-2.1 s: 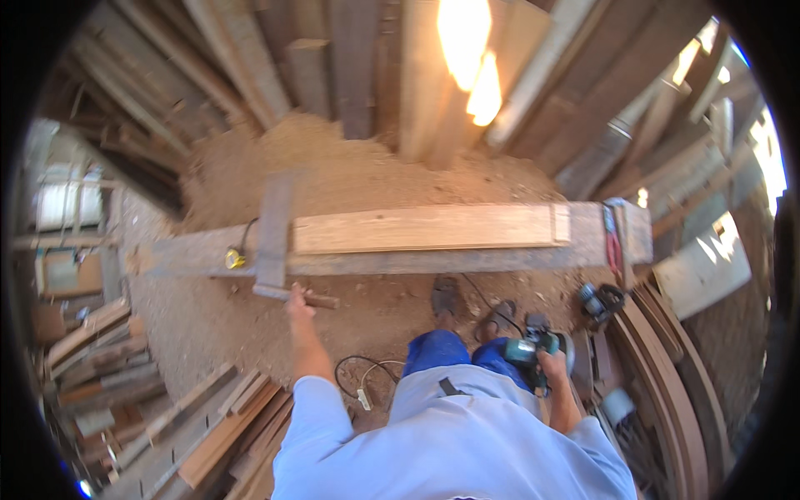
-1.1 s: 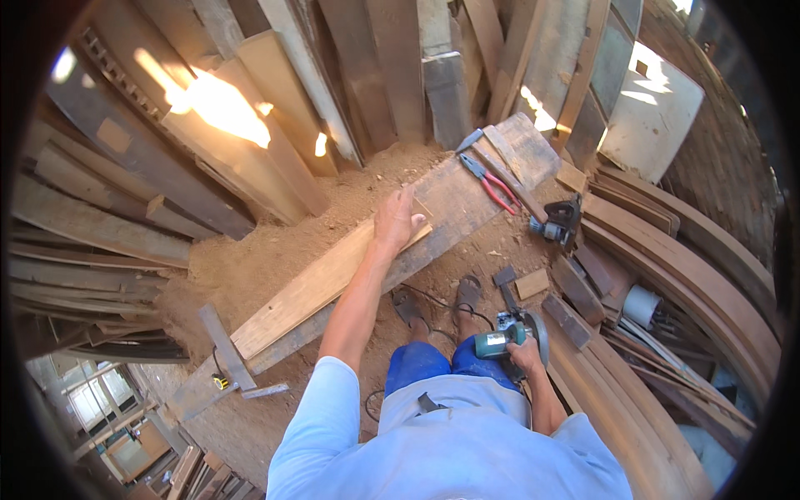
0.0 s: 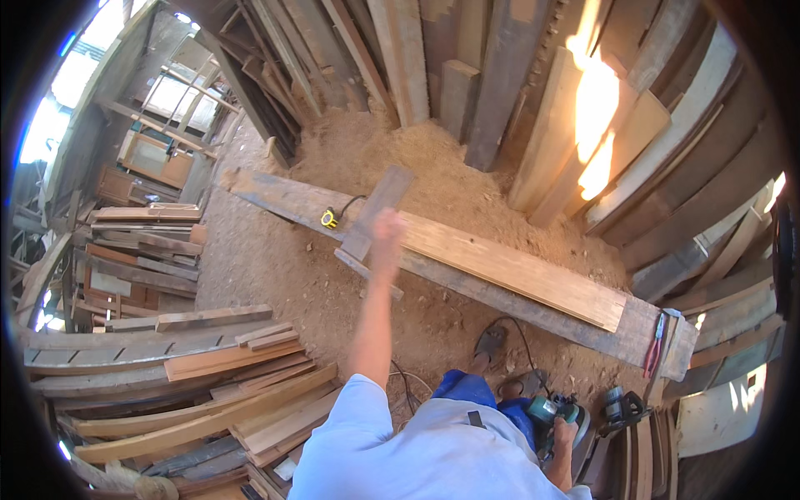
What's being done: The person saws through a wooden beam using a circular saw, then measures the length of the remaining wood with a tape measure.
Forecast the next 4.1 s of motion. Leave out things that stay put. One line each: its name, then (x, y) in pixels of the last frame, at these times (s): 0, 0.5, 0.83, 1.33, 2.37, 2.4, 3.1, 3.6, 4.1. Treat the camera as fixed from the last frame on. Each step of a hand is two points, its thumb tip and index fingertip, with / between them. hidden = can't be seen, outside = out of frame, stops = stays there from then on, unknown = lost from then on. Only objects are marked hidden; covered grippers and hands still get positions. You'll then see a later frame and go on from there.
long pale wooden beam: (512, 271) (524, 273) (524, 284) (519, 295) (528, 275) (528, 276) (519, 273) stops
teal circular saw: (556, 414) (542, 433) (541, 436) (545, 431) (546, 427) (545, 428) (545, 418) (541, 417) (551, 416)
wooden T-shaped saw guide: (374, 215) (374, 215) (374, 215) (374, 215) (374, 215) (374, 215) (374, 215) (399, 196) (567, 265)
left hand: (411, 231)/(392, 210) (514, 295)/(528, 253) (511, 296)/(523, 265) (500, 298)/(508, 284) (496, 290)/(528, 270) (497, 290)/(529, 270) (414, 303)/(418, 316) (403, 248)/(398, 238) (503, 329)/(528, 322)
right hand: (560, 418)/(558, 419) (540, 436)/(537, 438) (538, 440)/(535, 442) (543, 433)/(540, 435) (544, 430)/(540, 433) (544, 430)/(540, 434) (544, 423)/(543, 423) (536, 418)/(536, 421) (548, 417)/(550, 419)

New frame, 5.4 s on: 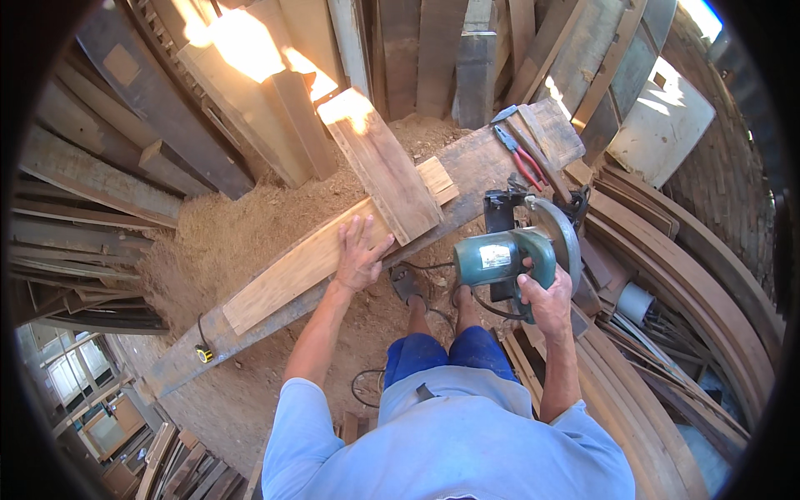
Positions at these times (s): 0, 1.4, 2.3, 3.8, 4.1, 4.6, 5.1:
teal circular saw: (516, 255) (458, 251) (431, 253) (457, 256) (497, 264) (483, 256) (482, 258)
left hand: (374, 264)/(391, 238) (379, 266)/(368, 220) (384, 265)/(373, 221) (379, 266)/(369, 223) stops
right hand: (520, 277)/(526, 264) (461, 279)/(468, 260) (432, 277)/(435, 260) (463, 285)/(465, 263) (497, 289)/(500, 275) (486, 283)/(489, 266) (483, 283)/(487, 267)

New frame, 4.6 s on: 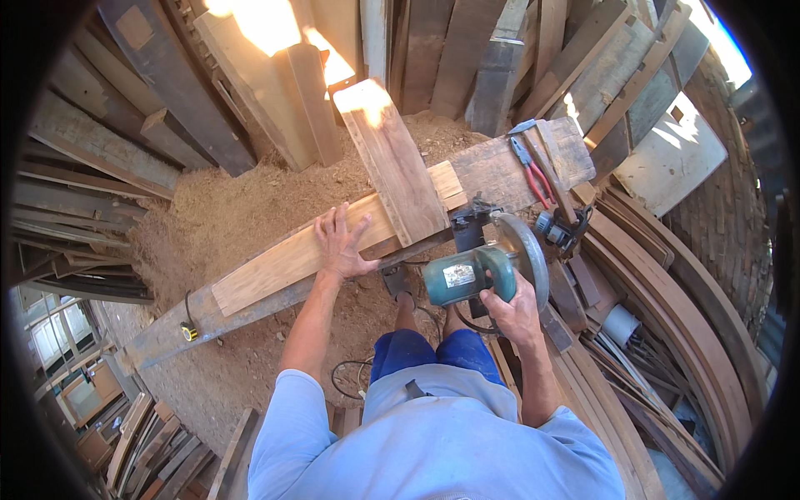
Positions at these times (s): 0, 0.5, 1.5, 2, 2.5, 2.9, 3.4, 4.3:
teal circular saw: (485, 267) (483, 269) (469, 271) (435, 258) (422, 241) (418, 233) (444, 257) (451, 262)
right hand: (485, 295)/(489, 278) (482, 295)/(487, 279) (470, 301)/(478, 279) (435, 287)/(443, 274) (423, 272)/(423, 252) (417, 258)/(416, 238) (445, 284)/(451, 259) (451, 289)/(458, 274)

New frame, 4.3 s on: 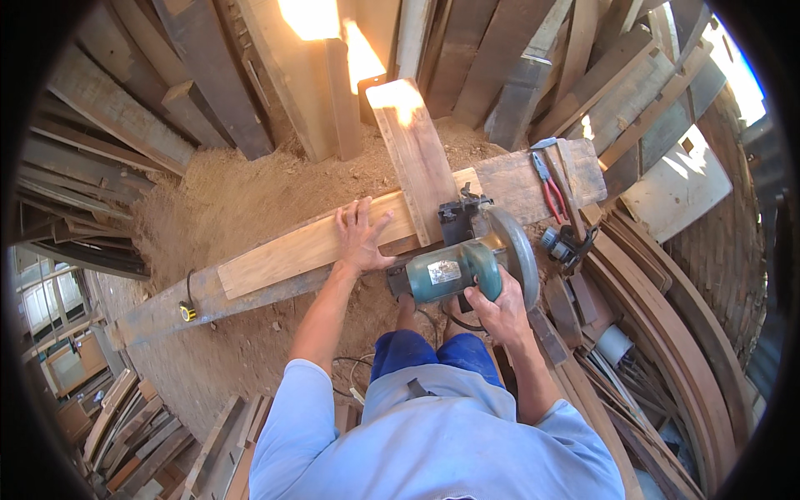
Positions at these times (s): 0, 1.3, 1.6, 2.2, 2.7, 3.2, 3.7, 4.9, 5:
teal circular saw: (471, 264) (437, 218) (436, 208) (433, 194) (459, 193) (544, 315) (531, 309) hidden hidden
left hand: (390, 260)/(390, 214) (396, 257)/(394, 214) (395, 257)/(389, 211) (395, 257)/(389, 214) (387, 259)/(387, 211) (356, 262)/(376, 226) (354, 262)/(369, 224) stops
right hand: (470, 291)/(476, 277) (433, 239)/(436, 226) (431, 227)/(434, 213) (421, 208)/(427, 195) (452, 208)/(461, 189) (539, 324)/(544, 313) (519, 316)/(525, 310) (463, 258)/(466, 255) (454, 265)/(457, 261)

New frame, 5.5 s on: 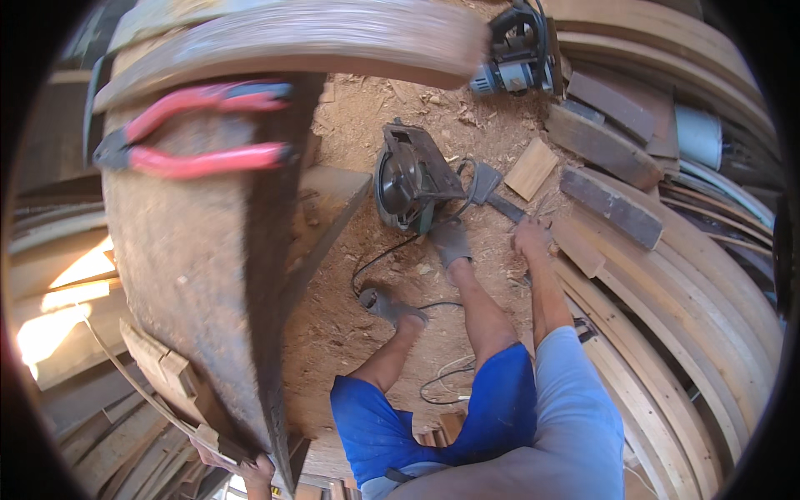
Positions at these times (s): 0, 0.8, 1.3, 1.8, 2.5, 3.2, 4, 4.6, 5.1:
long pale wooden beam: (188, 403) (188, 403) (188, 403) (188, 403) (188, 403) (218, 441) (160, 487) outside outside
wooden T-shaped saw guide: (148, 394) (148, 394) (148, 394) (148, 394) (148, 394) (160, 329) (183, 209) (117, 288) (117, 288)
small pale wood offcut: (160, 359) (160, 359) (160, 359) (159, 313) outside hidden hidden hidden hidden
dark metal hammer-shaped tool: (502, 205) (566, 250) (587, 258) (587, 258) (587, 258) (587, 258) hidden hidden hidden
left hand: (252, 453)/(217, 437) (244, 442)/(198, 433) (266, 417)/(215, 405) (282, 410)/(227, 392) (274, 406)/(240, 380) (295, 441)/(211, 413) outside outside outside
right hand: (521, 239)/(527, 223) (563, 254)/(568, 241) (445, 317)/(450, 310) (201, 298)/(209, 249) outside (220, 378)/(220, 362) (313, 241)/(339, 230) (264, 299)/(276, 307) (350, 347)/(361, 360)

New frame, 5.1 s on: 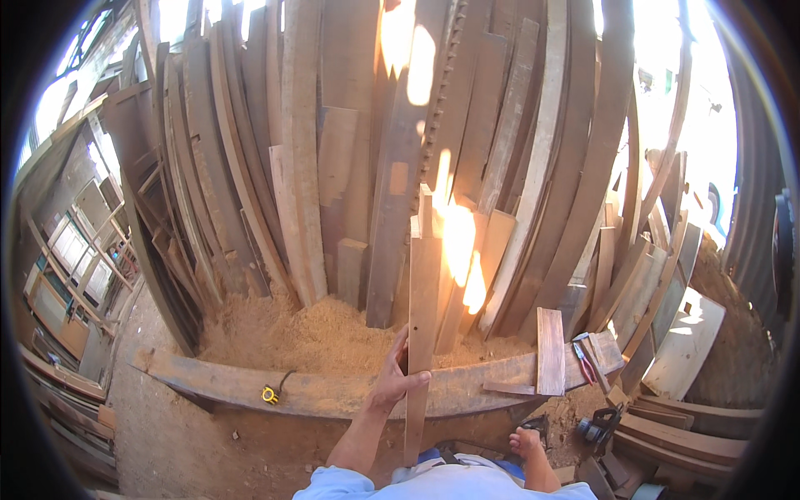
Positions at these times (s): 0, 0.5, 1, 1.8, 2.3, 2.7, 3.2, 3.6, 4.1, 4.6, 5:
long pale wooden beam: (422, 325) (370, 330) (404, 408) (410, 415) (399, 425) (371, 407) stops
yellow tape measure: (270, 395) (270, 395) (270, 395) (270, 395) (251, 401) (350, 409) (428, 403) (425, 412) (457, 386) (473, 380) (478, 382)
left hand: (429, 377)/(417, 325) (376, 383)/(386, 328) (362, 394)/(364, 392) (294, 409)/(280, 402) (257, 396)/(244, 398) (354, 418)/(349, 415) (425, 418)/(432, 416) (434, 421)/(436, 419) (291, 409)/(290, 409) (270, 405)/(270, 407) (258, 406)/(258, 405)
right hand: (516, 429)/(518, 433) (503, 409)/(489, 417) (533, 407)/(527, 418) (509, 389)/(510, 395) (497, 393)/(506, 398) (428, 414)/(429, 388) (433, 427)/(437, 407) (433, 431)/(433, 409) (482, 401)/(473, 388) (484, 394)/(474, 380) (483, 394)/(473, 378)

